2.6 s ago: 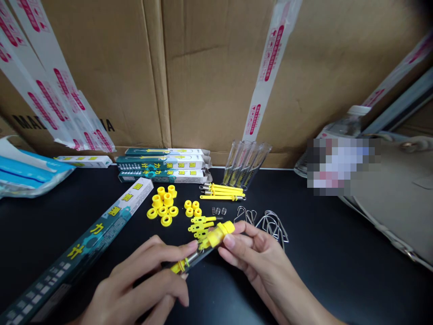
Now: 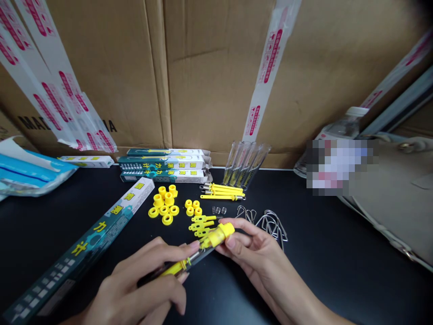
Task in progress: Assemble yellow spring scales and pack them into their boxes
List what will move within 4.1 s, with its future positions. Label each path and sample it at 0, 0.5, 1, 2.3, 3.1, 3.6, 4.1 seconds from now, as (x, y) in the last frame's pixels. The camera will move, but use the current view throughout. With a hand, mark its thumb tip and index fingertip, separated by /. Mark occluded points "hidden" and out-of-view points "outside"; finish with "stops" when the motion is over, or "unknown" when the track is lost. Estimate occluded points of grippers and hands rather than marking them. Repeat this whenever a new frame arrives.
right hand: (224, 235)/(217, 221) (224, 235)/(218, 219) (224, 236)/(229, 244) (223, 235)/(226, 236) (227, 237)/(220, 222) (227, 237)/(224, 228) (227, 237)/(230, 244)

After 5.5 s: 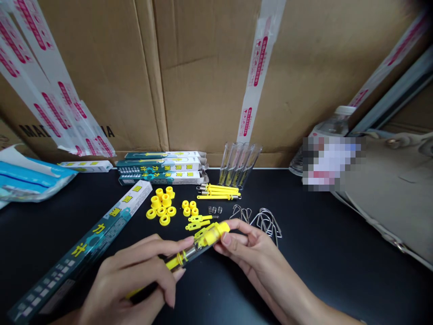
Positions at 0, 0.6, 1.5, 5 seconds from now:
left hand: (169, 267)/(168, 305) (183, 264)/(193, 245) (180, 265)/(185, 258) unknown
right hand: (220, 233)/(218, 228) (224, 240)/(218, 224) (221, 243)/(217, 222) (211, 271)/(210, 238)

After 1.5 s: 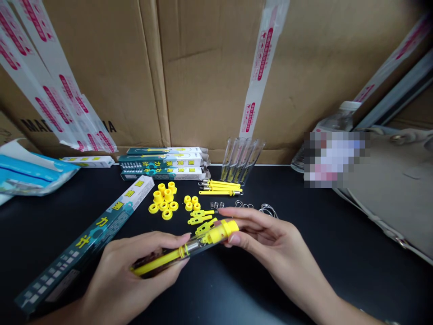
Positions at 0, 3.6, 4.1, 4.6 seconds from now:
right hand: (224, 235)/(220, 215) (215, 262)/(213, 230) (214, 258)/(214, 232) (215, 257)/(220, 231)

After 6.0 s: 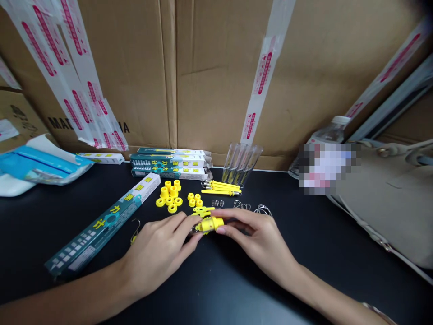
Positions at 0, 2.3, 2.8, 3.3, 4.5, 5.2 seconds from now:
U-shaped metal wire handle: hidden hidden hidden hidden (265, 218) (251, 214)
left hand: (200, 230)/(201, 223) (197, 234)/(202, 227) (197, 235)/(205, 224) (195, 233)/(218, 222) (192, 230)/(216, 222) (199, 230)/(210, 215)

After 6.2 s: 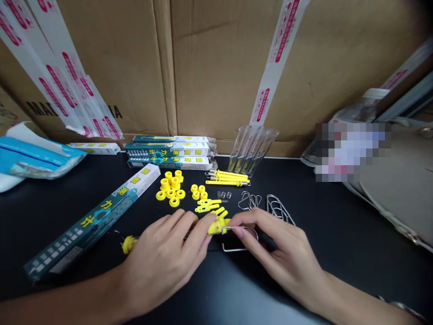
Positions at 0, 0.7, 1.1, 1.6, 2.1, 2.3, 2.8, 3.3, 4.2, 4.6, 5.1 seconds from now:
yellow and clear spring scale: (176, 235) (177, 239) (178, 238) (177, 243) (176, 239) (177, 239) (177, 241) (177, 242) (177, 244) (176, 248) (178, 243)
U-shaped metal wire handle: (241, 238) (237, 237) (237, 237) (236, 240) (232, 246) (232, 250) (233, 248) (234, 247) (238, 244) stops
left hand: (207, 232)/(215, 218) (210, 236)/(213, 224) (206, 236)/(212, 223) (198, 234)/(206, 234) (219, 247)/(205, 237) (223, 253)/(208, 237) (222, 250)/(207, 235) (220, 245)/(212, 234) (221, 248)/(215, 229) (223, 249)/(215, 227) (225, 246)/(208, 237)
right hand: (238, 231)/(230, 227) (237, 233)/(226, 229) (238, 232)/(227, 227) (236, 233)/(224, 226) (234, 241)/(222, 228) (237, 246)/(224, 230) (242, 246)/(225, 228) (242, 246)/(228, 229) (245, 236)/(228, 233) (247, 232)/(228, 233) (246, 232)/(229, 235)

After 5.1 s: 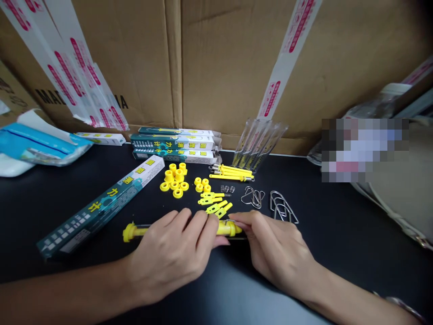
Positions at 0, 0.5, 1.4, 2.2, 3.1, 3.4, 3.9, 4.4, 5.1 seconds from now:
yellow and clear spring scale: (181, 231) (180, 231) (179, 242) (176, 242) (180, 236) (180, 235) (186, 231) (190, 233) (200, 230)
U-shaped metal wire handle: (241, 234) (237, 235) (240, 239) (235, 234) (242, 241) (242, 240) (248, 240) (251, 245) (255, 246)
left hand: (228, 236)/(210, 227) (229, 240)/(216, 218) (231, 241)/(220, 229) (229, 239)/(217, 226) (228, 242)/(217, 226) (223, 234)/(216, 221) (210, 230)/(223, 213) (213, 235)/(225, 224) (217, 230)/(218, 215)
right hand: (249, 224)/(231, 227) (237, 229)/(226, 225) (244, 232)/(235, 238) (242, 235)/(233, 239) (235, 242)/(226, 224) (232, 242)/(223, 226) (228, 243)/(220, 210) (231, 245)/(224, 231) (232, 242)/(226, 232)

